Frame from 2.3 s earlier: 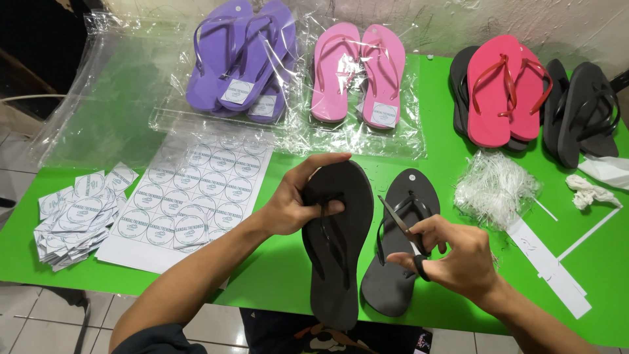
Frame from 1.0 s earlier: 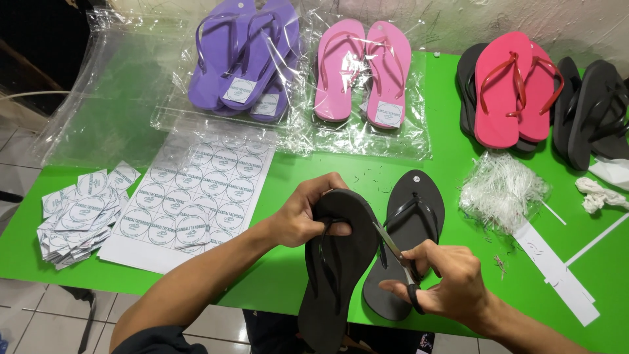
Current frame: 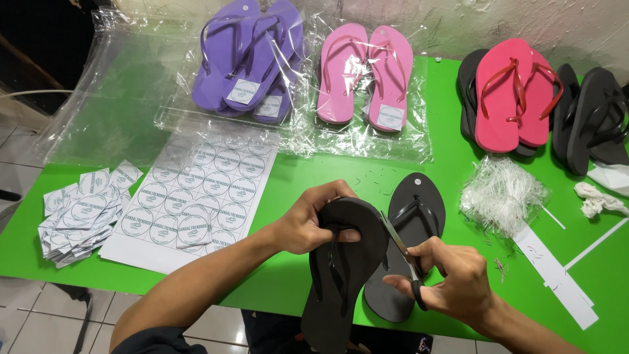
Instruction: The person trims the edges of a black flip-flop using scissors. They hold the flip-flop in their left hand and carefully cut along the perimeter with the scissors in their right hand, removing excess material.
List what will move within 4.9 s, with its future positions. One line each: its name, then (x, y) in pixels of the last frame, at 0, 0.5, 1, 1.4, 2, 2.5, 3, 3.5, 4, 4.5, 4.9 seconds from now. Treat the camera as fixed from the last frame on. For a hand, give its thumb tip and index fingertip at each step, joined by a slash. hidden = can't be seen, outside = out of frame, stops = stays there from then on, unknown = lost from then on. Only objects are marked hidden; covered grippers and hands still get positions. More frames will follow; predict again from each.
black flip-flop: (341, 270) (341, 272) (339, 272) (336, 276) (381, 252) (360, 234) (322, 216) (315, 218) (307, 224) (338, 230) (356, 249)
black-handled scissors: (406, 255) (414, 258) (411, 258) (441, 239) (513, 240) (456, 289) (385, 295) (383, 305) (400, 311) (400, 301) (402, 292)
left hand: (358, 236)/(353, 216) (358, 237)/(353, 218) (360, 239)/(355, 219) (365, 249)/(375, 227) (308, 348)/(310, 288) (359, 282)/(328, 212) (351, 273)/(314, 210) (350, 280)/(314, 212) (349, 297)/(307, 214) (353, 314)/(330, 228) (361, 332)/(349, 241)
right hand: (387, 281)/(414, 259) (392, 279)/(419, 259) (393, 286)/(419, 263) (417, 274)/(430, 238) (455, 260)/(465, 243) (403, 294)/(414, 288) (348, 308)/(361, 302) (352, 340)/(375, 305) (374, 346)/(392, 301) (374, 337)/(381, 300) (378, 341)/(382, 298)

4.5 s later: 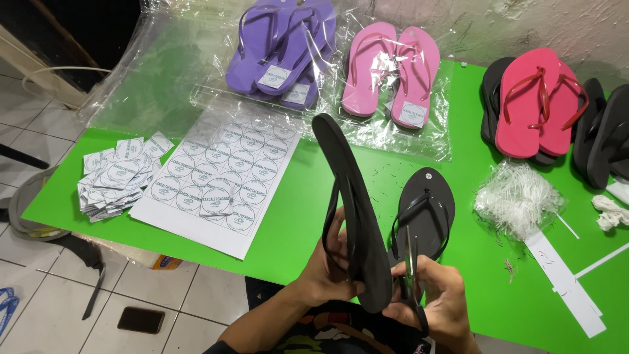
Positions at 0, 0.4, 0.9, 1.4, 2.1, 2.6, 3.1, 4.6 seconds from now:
black flip-flop: (358, 208) (374, 226) (377, 241) (350, 253) (351, 265) (351, 272) (350, 269) (357, 267)
black-handled scissors: (412, 278) (415, 268) (438, 272) (421, 283) (426, 282) (419, 286) (442, 274) (403, 292)
left hand: (365, 288)/(350, 206) (371, 304)/(368, 218) (360, 282)/(377, 231) (352, 248)/(351, 213) (353, 256)/(346, 233) (345, 240)/(328, 228) stops
right hand: (384, 309)/(393, 278) (389, 309)/(395, 273) (402, 289)/(407, 275) (392, 314)/(403, 277) (401, 314)/(404, 273) (401, 327)/(400, 265) (420, 317)/(404, 256) (390, 297)/(415, 300)

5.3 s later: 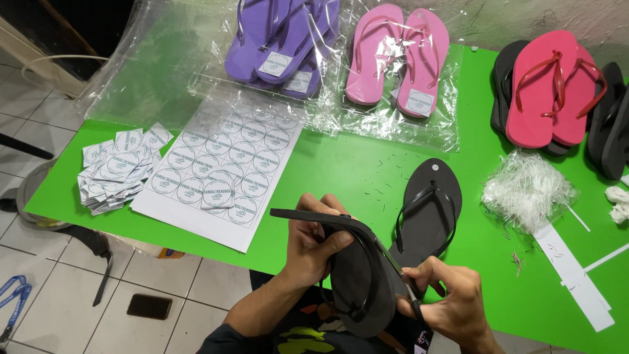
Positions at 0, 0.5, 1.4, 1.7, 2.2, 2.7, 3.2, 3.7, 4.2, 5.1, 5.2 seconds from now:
left hand: (349, 234)/(334, 219) (350, 236)/(338, 221) (358, 240)/(340, 228) (359, 241)/(342, 227) (361, 242)/(349, 229) (366, 246)/(357, 230) (368, 250)/(365, 230) (370, 253)/(371, 234) (357, 238)/(355, 221) (362, 239)/(362, 217) (363, 238)/(361, 215)
right hand: (400, 293)/(419, 291) (395, 301)/(420, 289) (393, 296)/(422, 288) (393, 292)/(422, 288) (393, 299)/(425, 289) (393, 287)/(421, 289) (394, 298)/(423, 291) (395, 290)/(423, 288) (391, 290)/(420, 288) (390, 295)/(421, 279) (388, 296)/(423, 290)

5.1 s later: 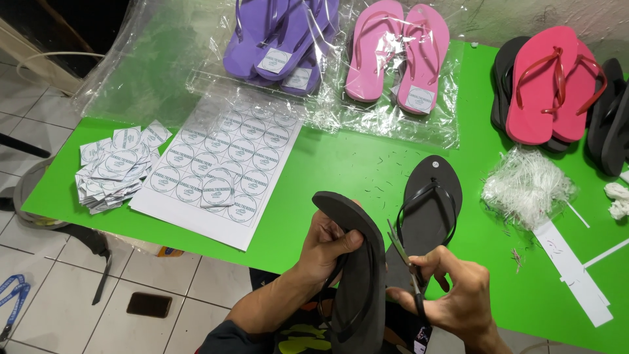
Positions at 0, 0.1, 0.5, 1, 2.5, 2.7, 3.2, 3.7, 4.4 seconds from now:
left hand: (362, 236)/(362, 213) (363, 235)/(361, 212) (361, 233)/(359, 219) (364, 234)/(366, 222) (369, 242)/(369, 224) (368, 240)/(368, 224) (371, 242)/(371, 226) (369, 241)/(370, 223) (371, 246)/(371, 228)
right hand: (390, 291)/(421, 275) (388, 292)/(423, 286) (392, 282)/(422, 280) (392, 284)/(419, 280) (394, 279)/(422, 277) (396, 280)/(424, 275) (396, 270)/(424, 278) (396, 282)/(423, 277) (394, 282)/(426, 279)

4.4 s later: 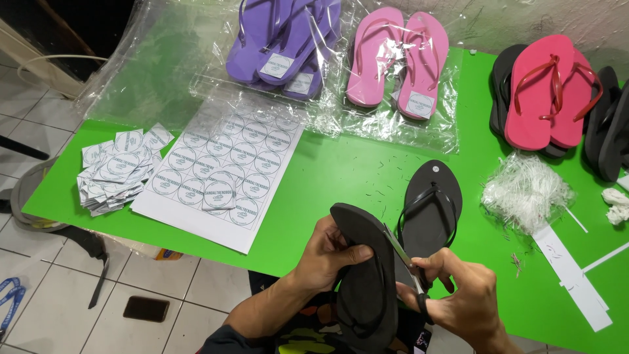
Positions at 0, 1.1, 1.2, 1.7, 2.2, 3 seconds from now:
black flip-flop: (367, 275) (367, 275) (367, 275) (368, 275) (364, 277) (333, 256)
black-handled scissors: (412, 267) (414, 267) (417, 265) (417, 267) (421, 272) (463, 251)
left hand: (373, 250)/(374, 232) (373, 247)/(373, 229) (372, 247)/(372, 227) (377, 249)/(378, 228) (375, 252)/(376, 233) (340, 218)/(294, 159)
right hand: (396, 286)/(428, 283) (398, 268)/(423, 278) (399, 272)/(421, 264) (401, 278)/(427, 276) (403, 297)/(435, 283) (446, 284)/(464, 250)

